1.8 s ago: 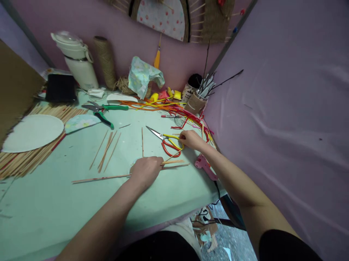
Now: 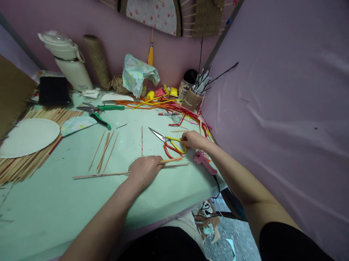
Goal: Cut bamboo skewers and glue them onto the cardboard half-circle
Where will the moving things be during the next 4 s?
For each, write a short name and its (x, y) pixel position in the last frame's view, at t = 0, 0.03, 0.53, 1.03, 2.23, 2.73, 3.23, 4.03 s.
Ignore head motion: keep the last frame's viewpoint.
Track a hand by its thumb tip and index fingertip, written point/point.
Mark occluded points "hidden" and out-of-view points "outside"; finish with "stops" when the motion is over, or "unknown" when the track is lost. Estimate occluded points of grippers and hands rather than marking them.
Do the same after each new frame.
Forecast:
short bamboo skewer: (171, 160) (171, 160) (144, 129) (146, 132) (156, 154) (147, 134) (151, 151) (163, 154)
left hand: (161, 162)/(160, 166) (162, 162)/(160, 166) (144, 140)/(148, 146) (147, 144)/(150, 147) (152, 162)/(148, 165) (146, 143)/(147, 150) (158, 154)/(158, 155) (154, 157)/(154, 160)
right hand: (183, 142)/(183, 144) (183, 142)/(183, 143) (191, 140)/(190, 142) (192, 154)/(188, 154) (184, 152)/(182, 154) (192, 149)/(190, 148) (165, 145)/(164, 144) (170, 140)/(173, 139)

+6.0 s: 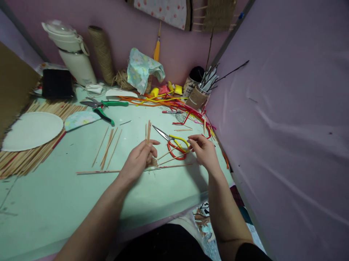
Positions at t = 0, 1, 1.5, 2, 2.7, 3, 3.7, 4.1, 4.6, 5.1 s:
short bamboo skewer: hidden hidden hidden hidden hidden hidden hidden (151, 144) (128, 128) (150, 139)
left hand: (154, 143)/(160, 145) (153, 149)/(154, 151) (153, 154)/(155, 158) (153, 155)/(155, 160) (154, 154)/(155, 160) (153, 154)/(155, 160) (155, 153)/(155, 158) (158, 146)/(163, 152) (137, 134)/(143, 135) (149, 147)/(152, 147)
right hand: (189, 140)/(187, 139) (171, 132)/(173, 129) (170, 134)/(172, 131) (173, 132)/(169, 134) (177, 132)/(172, 133) (178, 133)/(173, 135) (176, 133)/(173, 136) (162, 130)/(159, 126) (168, 123)/(169, 121) (165, 127)/(165, 127)

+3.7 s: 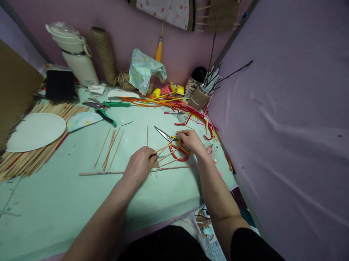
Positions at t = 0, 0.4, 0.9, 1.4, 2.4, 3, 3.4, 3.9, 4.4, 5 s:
short bamboo skewer: hidden (153, 146) (130, 129) (151, 140) (154, 141) stops
left hand: (156, 154)/(157, 159) (160, 148)/(165, 153) (139, 135)/(145, 136) (151, 148)/(154, 149) (153, 146)/(156, 145) (146, 140)/(147, 135) (149, 151)/(152, 151) (149, 153)/(153, 152) stops
right hand: (178, 134)/(175, 137) (164, 132)/(161, 128) (170, 124)/(170, 123) (167, 128)/(167, 128) (173, 123)/(172, 126) (160, 123)/(160, 120) (159, 127)/(161, 127) (159, 127)/(161, 129) (167, 126)/(162, 127) (163, 126)/(157, 126)

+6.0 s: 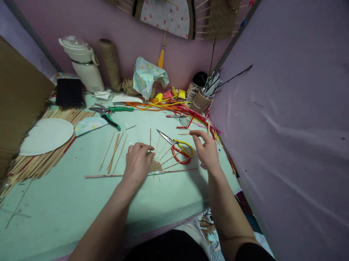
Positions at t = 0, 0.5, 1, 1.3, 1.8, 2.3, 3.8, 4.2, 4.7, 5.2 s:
pink hot glue gun: (203, 165) (214, 165) (210, 163) (210, 163) (219, 160) (218, 163) (180, 172) (181, 172) (182, 171) (203, 162)
short bamboo skewer: (171, 158) (171, 158) (171, 158) (171, 158) (173, 156) (165, 135) (146, 136) stops
left hand: (152, 152)/(154, 150) (151, 148)/(152, 146) (151, 147)/(152, 146) (162, 152)/(163, 152) (171, 154)/(171, 159) (168, 139)/(166, 141) (151, 139)/(149, 142) (151, 138)/(149, 142) (151, 139)/(150, 142) (153, 139)/(151, 143)
right hand: (196, 135)/(189, 133) (220, 159)/(218, 155) (211, 167)/(214, 161) (209, 166)/(212, 162) (220, 166)/(219, 161) (218, 172)/(212, 165) (184, 176)/(183, 187) (184, 176)/(183, 186) (185, 175)/(183, 184) (201, 168)/(200, 163)

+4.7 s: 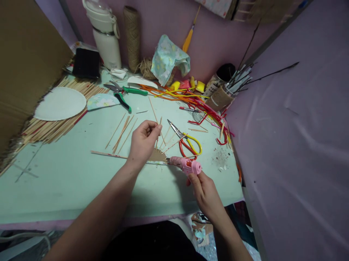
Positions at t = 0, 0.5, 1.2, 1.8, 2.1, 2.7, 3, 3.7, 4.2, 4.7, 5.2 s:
pink hot glue gun: (188, 166) (213, 162) (215, 166) (217, 170) stops
short bamboo skewer: (158, 122) (159, 123) (178, 142) (176, 154) (175, 154) (176, 154) (176, 155) (179, 152) stops
left hand: (162, 126)/(160, 129) (164, 127)/(161, 131) (178, 147)/(177, 150) (170, 134)/(169, 137) (167, 134)/(168, 137) (167, 135)/(168, 138) (167, 136)/(168, 139) (173, 144)/(172, 145) (175, 152)/(172, 154) stops
right hand: (190, 171)/(186, 179) (210, 168)/(208, 162) (206, 152)/(197, 143) (185, 149)/(182, 153) (184, 149)/(182, 154) (184, 150)/(181, 154) (183, 150)/(181, 154) (199, 144)/(193, 143) (200, 144)/(196, 144) (198, 144)/(193, 144) (199, 144)/(196, 144)

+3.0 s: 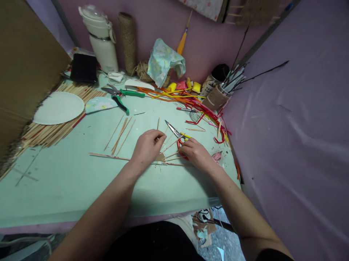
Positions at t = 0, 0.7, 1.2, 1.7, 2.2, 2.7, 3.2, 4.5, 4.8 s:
left hand: (164, 136)/(166, 139) (171, 144)/(170, 145) (173, 152)/(170, 154) (172, 151)/(169, 155) (172, 152)/(169, 155) (174, 150)/(170, 153) (165, 134)/(165, 138) stops
right hand: (181, 150)/(179, 154) (196, 143)/(190, 142) (197, 144)/(194, 143) (195, 143)/(190, 144) (197, 143)/(193, 143) (200, 146)/(197, 145) (173, 166)/(168, 159) (165, 166)/(162, 161) (166, 166)/(162, 161)

